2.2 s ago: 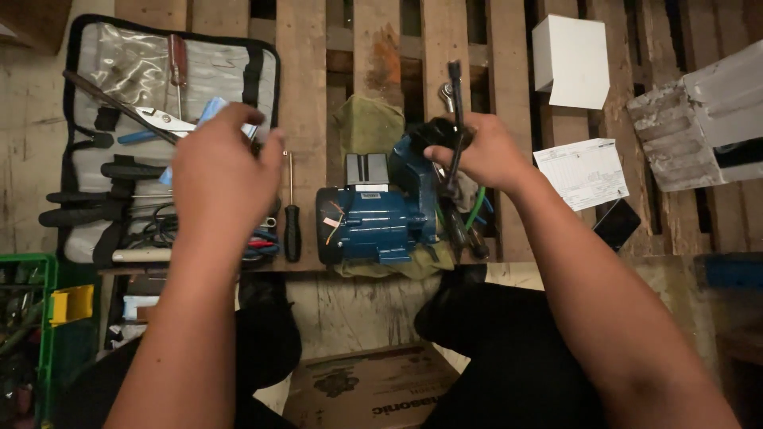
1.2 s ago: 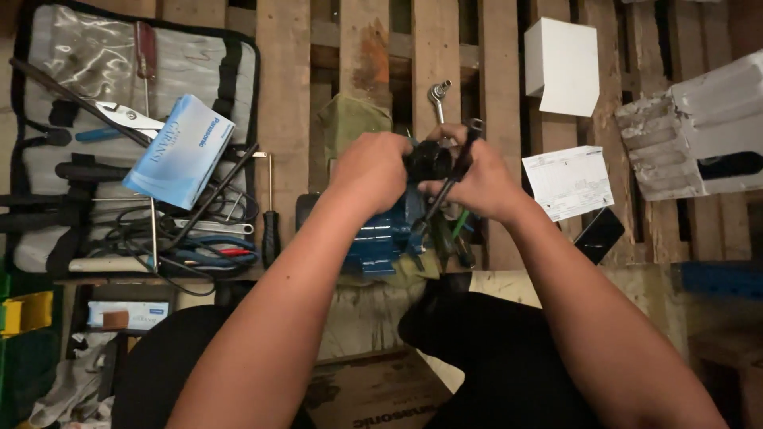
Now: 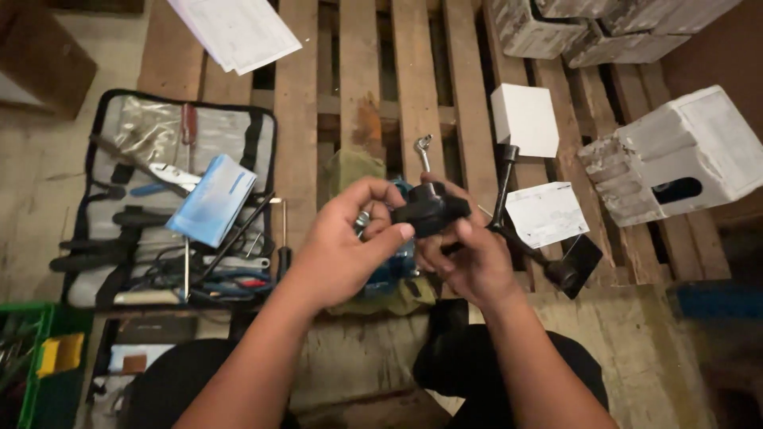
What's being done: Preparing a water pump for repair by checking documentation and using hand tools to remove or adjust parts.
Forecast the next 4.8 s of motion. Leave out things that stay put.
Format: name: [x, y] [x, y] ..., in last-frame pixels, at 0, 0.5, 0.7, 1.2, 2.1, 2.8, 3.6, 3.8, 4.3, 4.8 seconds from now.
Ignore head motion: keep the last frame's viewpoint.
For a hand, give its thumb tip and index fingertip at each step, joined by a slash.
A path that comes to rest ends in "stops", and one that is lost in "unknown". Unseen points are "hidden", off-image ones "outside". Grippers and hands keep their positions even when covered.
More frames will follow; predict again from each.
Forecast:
black Y-shaped socket wrench: [497, 224] [483, 220] [492, 225] [476, 268] [444, 276] [442, 288] [441, 292] [439, 292] [455, 289] [447, 291]
black oval pump flange with rubber gasket: [429, 211] [418, 203] [425, 201] [404, 211] [404, 226] [399, 231] [399, 239] stops
small silver bolt: [361, 220] [371, 200] [375, 200] hidden hidden hidden hidden hidden hidden hidden
left hand: [406, 230]/[401, 205] [407, 197]/[403, 200] [408, 192]/[414, 199] [380, 200]/[386, 215] [387, 204]/[407, 225] [373, 204]/[399, 237] [376, 207]/[368, 252] [373, 207]/[366, 251] [375, 203]/[369, 255] [379, 206]/[370, 258]
right hand: [461, 232]/[427, 178] [452, 196]/[418, 215] [457, 192]/[440, 164] [423, 236]/[432, 198] [408, 250]/[418, 198] [406, 256]/[413, 213] [406, 260]/[406, 220] [402, 262]/[404, 217] [410, 260]/[407, 221] [403, 263]/[403, 224]

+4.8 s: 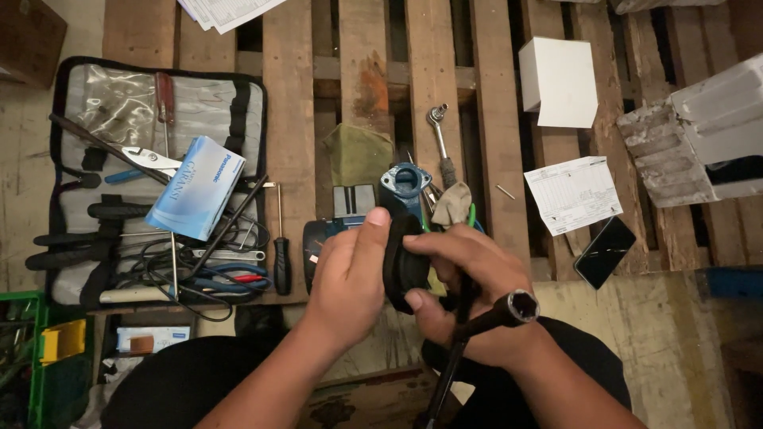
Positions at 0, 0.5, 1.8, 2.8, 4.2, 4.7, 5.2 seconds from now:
black Y-shaped socket wrench: [463, 331] [454, 332] [464, 354] [459, 367] [473, 360] [480, 349] [480, 357]
black oval pump flange with rubber gasket: [404, 261] [408, 262] [410, 277] [415, 281] [415, 285] stops
left hand: [380, 213]/[369, 274] [383, 219]/[378, 279] [388, 224]/[390, 280] [394, 230]/[390, 283] [394, 240]/[407, 285] [395, 245]/[419, 279] [397, 242]/[414, 285]
right hand: [409, 292]/[410, 241] [414, 294]/[416, 247] [411, 306]/[420, 264] [427, 300]/[429, 270] [429, 301]/[431, 275] [435, 289]/[442, 282] [429, 304]/[442, 285]

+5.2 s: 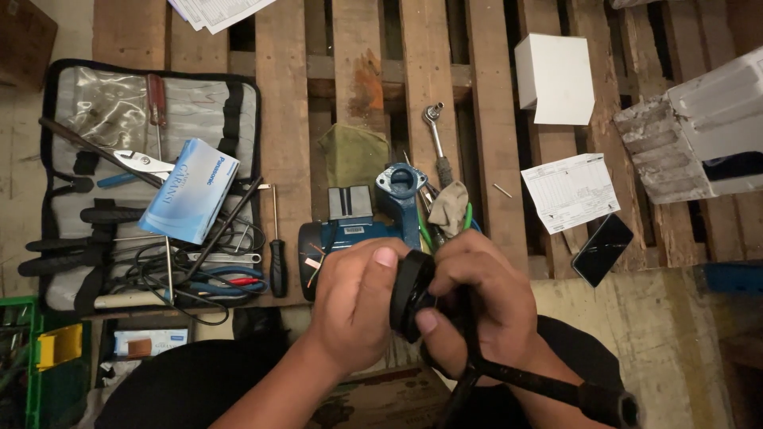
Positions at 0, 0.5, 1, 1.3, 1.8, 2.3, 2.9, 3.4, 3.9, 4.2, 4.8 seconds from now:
black Y-shaped socket wrench: [476, 365] [453, 378] [458, 376] [457, 374] [452, 373] [455, 365] [464, 349] [460, 350] [456, 351] [456, 343] [462, 329]
black oval pump flange with rubber gasket: [412, 294] [405, 287] [408, 288] [408, 288] [403, 285] [404, 279] [401, 276] [398, 274] [404, 276] stops
left hand: [390, 248]/[409, 290] [380, 242]/[396, 290] [382, 245]/[402, 291] [385, 245]/[388, 295] [375, 239]/[379, 289] [377, 232]/[377, 283] [373, 228]/[370, 277] [373, 228]/[371, 277] [375, 230]/[380, 281] [379, 225]/[394, 272] [382, 225]/[400, 270]
right hand: [423, 312]/[436, 292] [402, 338]/[418, 287] [405, 332]/[424, 279] [405, 335]/[422, 279] [400, 342]/[409, 277] [408, 312]/[407, 266] [410, 303]/[399, 255] [408, 299]/[395, 252] [403, 305]/[402, 253] [407, 297]/[407, 249] [410, 292]/[409, 248]

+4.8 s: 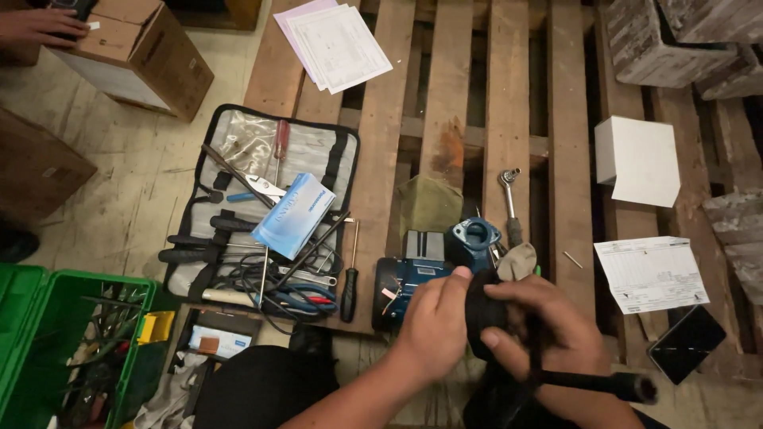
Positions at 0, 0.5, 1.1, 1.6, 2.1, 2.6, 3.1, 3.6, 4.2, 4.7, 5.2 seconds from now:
black Y-shaped socket wrench: [535, 377] [515, 376] [600, 359] [580, 344] [568, 329] [592, 333] [563, 335] [583, 322] [626, 228] [604, 319] [583, 328]
black oval pump flange with rubber gasket: [484, 313] [474, 308] [472, 297] [469, 299] [487, 299] [505, 310] [490, 286] [504, 285] [438, 227] [454, 240] [480, 248]
small silver bolt: hidden hidden hidden hidden hidden hidden hidden [443, 284] [385, 248] [399, 257] [427, 261]
left hand: [463, 267]/[474, 312] [452, 261]/[455, 308] [447, 253]/[467, 279] [442, 256]/[482, 277] [472, 276]/[471, 275] [485, 292]/[500, 282] [479, 278]/[483, 259] [484, 281]/[487, 262] [417, 225]/[413, 217] [430, 232]/[426, 226] [458, 239]/[453, 231]
right hand: [486, 332]/[490, 291] [480, 327]/[472, 285] [570, 297]/[533, 266] [548, 295]/[500, 277] [516, 290]/[502, 289] [544, 292]/[514, 284] [510, 304]/[502, 258] [529, 289]/[515, 254] [605, 239]/[607, 234] [600, 327]/[597, 335] [579, 335]/[591, 329]

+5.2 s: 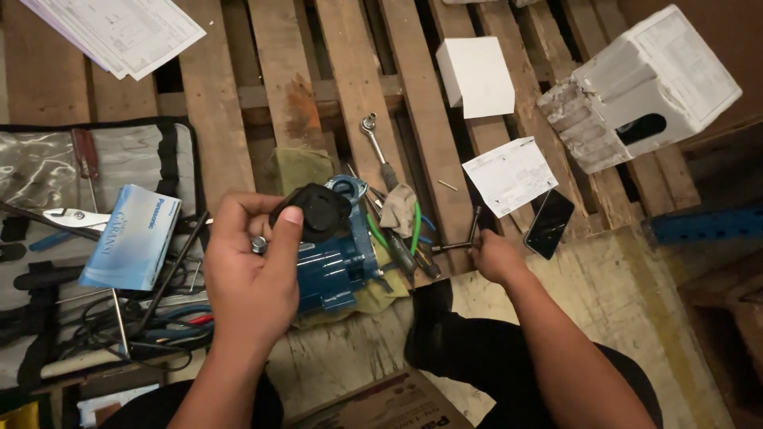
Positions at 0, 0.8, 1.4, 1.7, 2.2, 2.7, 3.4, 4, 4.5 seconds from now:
black Y-shaped socket wrench: [472, 244] [422, 182] stops
black oval pump flange with rubber gasket: [315, 212] [335, 209] [333, 194] [342, 187] [336, 184] [344, 191] [343, 190] [344, 190] [335, 179]
small silver bolt: [259, 245] [273, 231] [283, 222] hidden hidden hidden hidden hidden [296, 197]
left hand: [285, 211]/[280, 204] [300, 207]/[315, 206] [305, 203]/[314, 192] [321, 176]/[336, 193] [313, 182]/[324, 186] [322, 194]/[316, 194] [323, 209]/[321, 192] [325, 210]/[322, 195] [294, 163]/[315, 149]
right hand: [470, 251]/[479, 242] [422, 221]/[424, 194] [325, 233]/[323, 160] [340, 216]/[328, 152] [357, 177]/[348, 161] [360, 183]/[359, 173] [369, 197]/[358, 176] [371, 198]/[359, 175] [381, 162]/[369, 147]

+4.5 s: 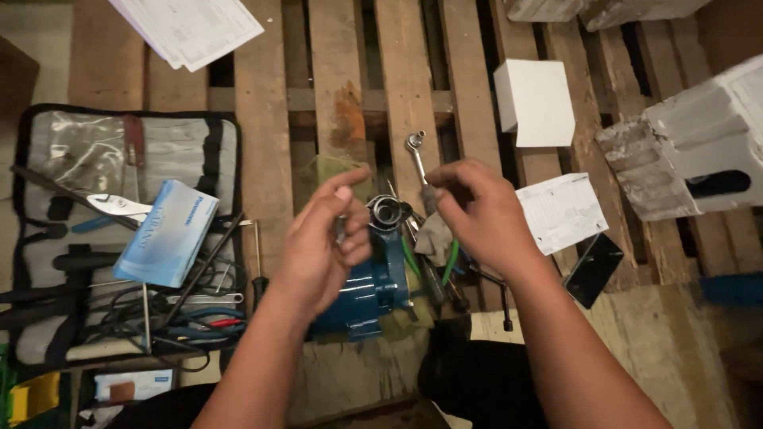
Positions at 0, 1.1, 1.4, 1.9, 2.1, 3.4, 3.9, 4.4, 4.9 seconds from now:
small silver bolt: [435, 191] [435, 200] [418, 204] [407, 211] stops
small silver bolt: [341, 226] hidden hidden hidden hidden hidden [360, 218] [367, 218] [368, 218]
left hand: [346, 192]/[366, 176] [382, 247]/[360, 201] [388, 240]/[360, 197] [387, 238]/[366, 204] [386, 239]/[366, 204] [358, 236]/[334, 183] [364, 226]/[367, 208] [371, 225]/[372, 215] [370, 224]/[372, 212]
right hand: [435, 198]/[424, 180] [429, 209]/[429, 196] [420, 206]/[413, 192] [409, 217]/[402, 206] stops

